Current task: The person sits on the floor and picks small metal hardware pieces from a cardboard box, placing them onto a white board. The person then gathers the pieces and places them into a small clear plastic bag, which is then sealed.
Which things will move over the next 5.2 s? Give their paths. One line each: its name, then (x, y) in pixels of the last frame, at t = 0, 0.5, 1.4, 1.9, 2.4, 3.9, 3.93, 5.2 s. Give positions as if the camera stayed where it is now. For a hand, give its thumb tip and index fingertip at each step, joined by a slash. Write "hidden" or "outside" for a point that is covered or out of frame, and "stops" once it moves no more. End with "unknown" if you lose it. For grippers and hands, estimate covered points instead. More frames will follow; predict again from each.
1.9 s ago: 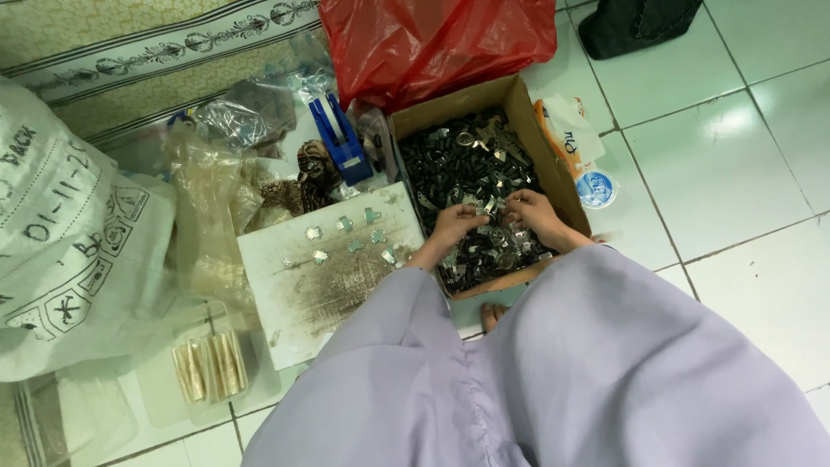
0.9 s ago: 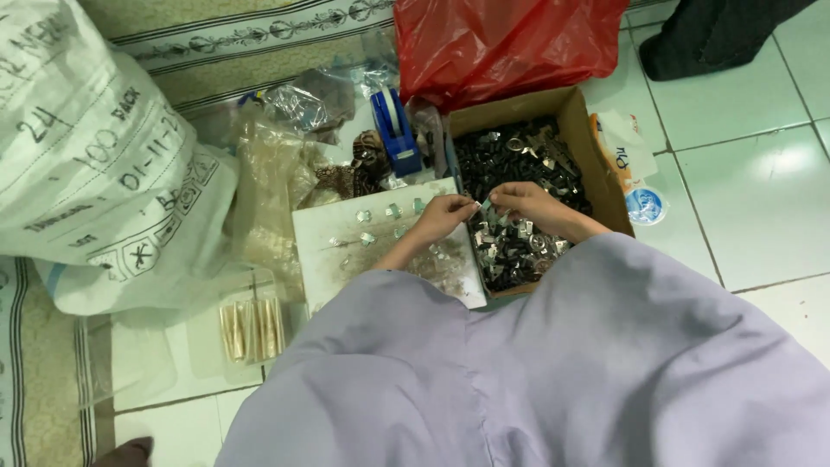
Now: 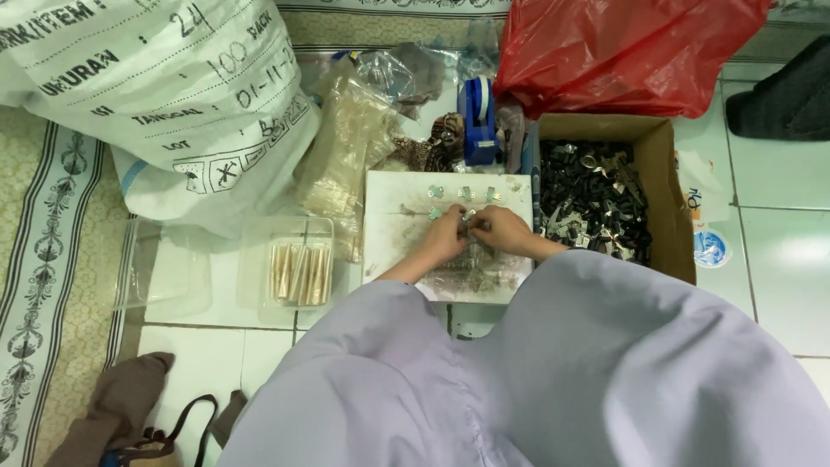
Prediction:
small silver metal piece: (468, 219) (467, 229) (470, 232) (469, 240) stops
small silver metal piece: hidden hidden hidden hidden hidden (589, 239) (590, 239) (507, 222)
left hand: (467, 240)/(466, 212) (465, 246)/(465, 216) (472, 239)/(472, 213) (566, 229)/(572, 217) (555, 267)/(564, 247) (585, 229)/(578, 227) (585, 229)/(578, 227) (472, 216)/(476, 212)
right hand: (472, 233)/(470, 228) (473, 237)/(469, 228) (475, 234)/(477, 224) (591, 207)/(594, 197) (578, 275)/(583, 248) (596, 240)/(598, 242) (596, 239)/(597, 242) (508, 227)/(503, 224)

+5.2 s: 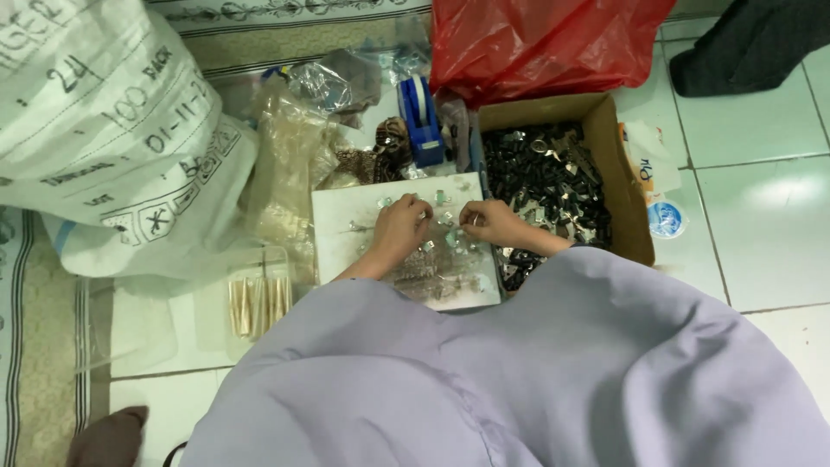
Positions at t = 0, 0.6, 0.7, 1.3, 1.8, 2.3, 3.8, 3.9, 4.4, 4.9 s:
small silver metal piece: (460, 222) (394, 244) (391, 240) (388, 246) stops
left hand: (424, 220)/(429, 216) (383, 254)/(391, 247) (385, 260)/(391, 246) (383, 249)/(378, 239) (448, 182)/(439, 165) (536, 228)/(546, 206) (521, 222)/(520, 209) (524, 216)/(518, 205) (529, 214)/(521, 205) (539, 212)/(538, 208)
right hand: (464, 225)/(459, 222) (406, 243)/(403, 239) (400, 245)/(398, 241) (399, 233)/(396, 224) (482, 196)/(485, 173) (537, 226)/(539, 208) (533, 215)/(531, 211) (538, 208)/(537, 206) (528, 208)/(527, 210) (542, 197)/(541, 196)

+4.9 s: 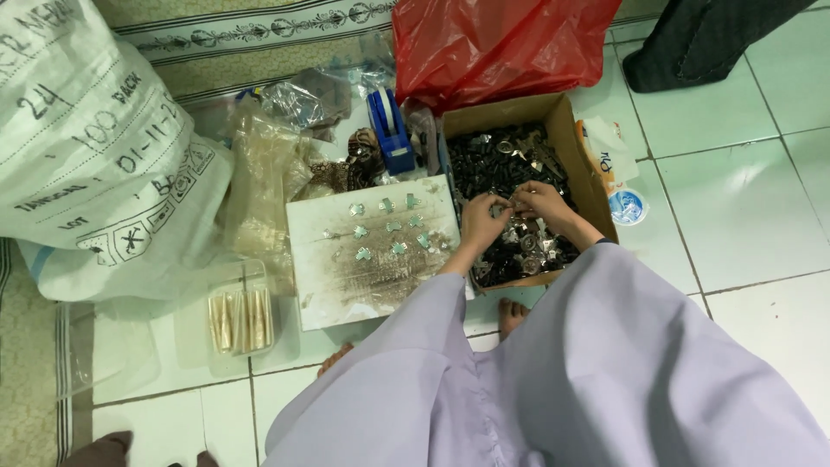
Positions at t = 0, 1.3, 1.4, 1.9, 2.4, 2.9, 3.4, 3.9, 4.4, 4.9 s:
small silver metal piece: (506, 205) (372, 267) (373, 268) (375, 273) (374, 269) (372, 271) (369, 272) (369, 275) stops
left hand: (511, 208)/(509, 205) (373, 268)/(371, 258) (373, 270)/(371, 259) (374, 277)/(367, 255) (373, 277)/(365, 256) (370, 277)/(362, 258) (369, 278)/(361, 258) (374, 279)/(365, 259) (350, 275)/(344, 258) (274, 235)/(267, 232)
right hand: (514, 195)/(513, 195) (383, 265)/(384, 260) (382, 268)/(383, 263) (381, 280)/(381, 267) (383, 276)/(385, 264) (383, 276)/(383, 264) (378, 280)/(380, 269) (379, 277)/(379, 269) (386, 257)/(390, 249) (283, 256)/(279, 244)

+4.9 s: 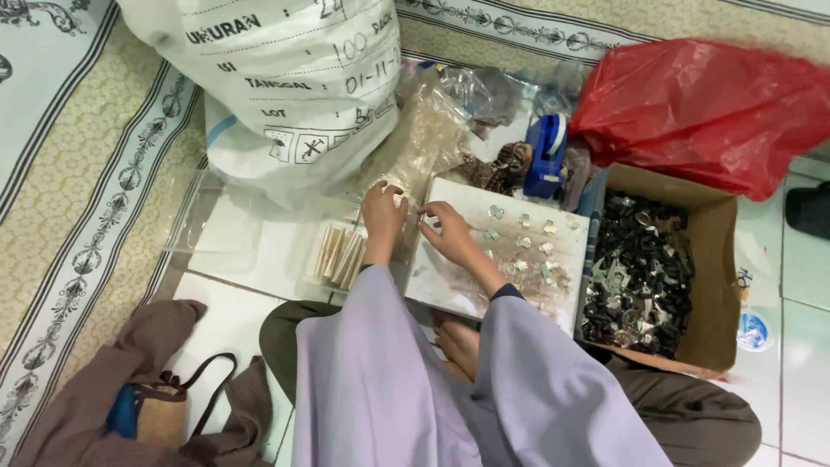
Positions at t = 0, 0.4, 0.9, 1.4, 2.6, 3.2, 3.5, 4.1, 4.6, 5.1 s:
small clear plastic bag: hidden (401, 179) (431, 181) (493, 219) (470, 227) (474, 228) (452, 225) (464, 242) (489, 245) (475, 233)
small silver metal piece: (482, 279) (482, 279) (482, 279) hidden hidden hidden hidden (473, 256) (535, 237) hidden
left hand: (404, 199)/(398, 193) (404, 196)/(399, 195) (450, 236)/(453, 219) (499, 261)/(493, 258) (477, 260)/(477, 251) (503, 254)/(496, 244) (453, 237)/(449, 227) (452, 244)/(445, 228) (491, 246)/(486, 237) (458, 230)/(454, 224)
right hand: (418, 223)/(417, 211) (412, 201)/(411, 189) (445, 205)/(432, 216) (498, 250)/(488, 254) (496, 262)/(498, 250) (508, 257)/(513, 248) (508, 240)/(509, 230) (475, 261)/(472, 255) (540, 239)/(538, 229) (531, 228)/(523, 219)

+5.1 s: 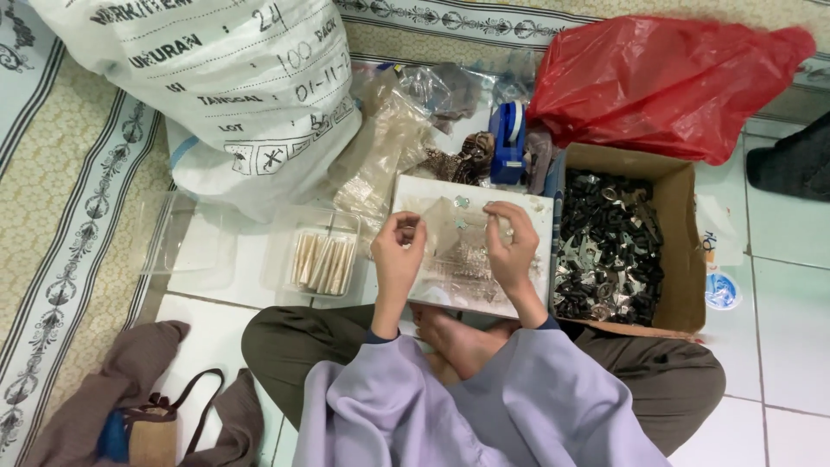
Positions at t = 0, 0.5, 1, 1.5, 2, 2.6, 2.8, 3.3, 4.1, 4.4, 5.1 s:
small clear plastic bag: (438, 227) (410, 224) (452, 225) (458, 224) (435, 214) (466, 240) (488, 239) (470, 236) (453, 226) (481, 245) (440, 230)
small silver metal piece: hidden hidden hidden hidden hidden (488, 251) (522, 223) (482, 226) hidden hidden hidden
small silver metal piece: hidden (453, 229) (467, 240) (457, 222) hidden hidden hidden hidden hidden hidden hidden
left hand: (421, 226)/(417, 220) (390, 221)/(383, 217) (436, 226)/(432, 220) (447, 224)/(443, 219) (416, 215)/(412, 211) (454, 226)/(452, 221) (474, 233)/(470, 229) (464, 232)/(463, 226) (443, 220)/(439, 212) (476, 237)/(473, 232) (416, 229)/(414, 224)
right hand: (492, 216)/(483, 209) (457, 238)/(450, 229) (464, 245)/(466, 240) (466, 226)/(458, 223) (489, 220)/(478, 210) (487, 257)/(485, 251) (526, 226)/(525, 219) (486, 240)/(480, 236) (502, 263)/(499, 255) (524, 242)/(520, 236) (504, 222)/(499, 213)

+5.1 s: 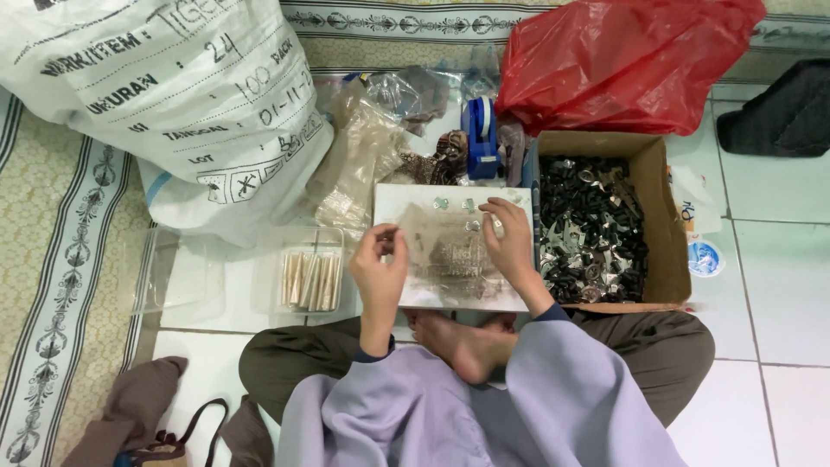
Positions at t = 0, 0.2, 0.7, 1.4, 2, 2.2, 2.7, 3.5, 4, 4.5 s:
small clear plastic bag: (421, 233) (391, 241) (452, 243) (438, 232) (415, 229) (459, 237) (455, 232) (392, 236) (447, 230) (417, 228)
small silver metal piece: hidden hidden hidden hidden (485, 235) (488, 227) (456, 246) hidden hidden hidden
left hand: (397, 236)/(395, 231) (366, 243)/(361, 239) (434, 241)/(431, 235) (416, 232)/(413, 228) (402, 229)/(399, 224) (442, 233)/(439, 228) (445, 231)/(442, 228) (365, 234)/(361, 229) (430, 226)/(427, 222) (395, 228)/(392, 224)
right hand: (486, 216)/(480, 208) (466, 240)/(460, 227) (479, 236)/(478, 235) (469, 232)/(460, 224) (487, 245)/(482, 237) (488, 246)/(485, 228) (459, 251)/(456, 244) (470, 215)/(463, 202) (487, 201)/(484, 193) (465, 206)/(454, 199)

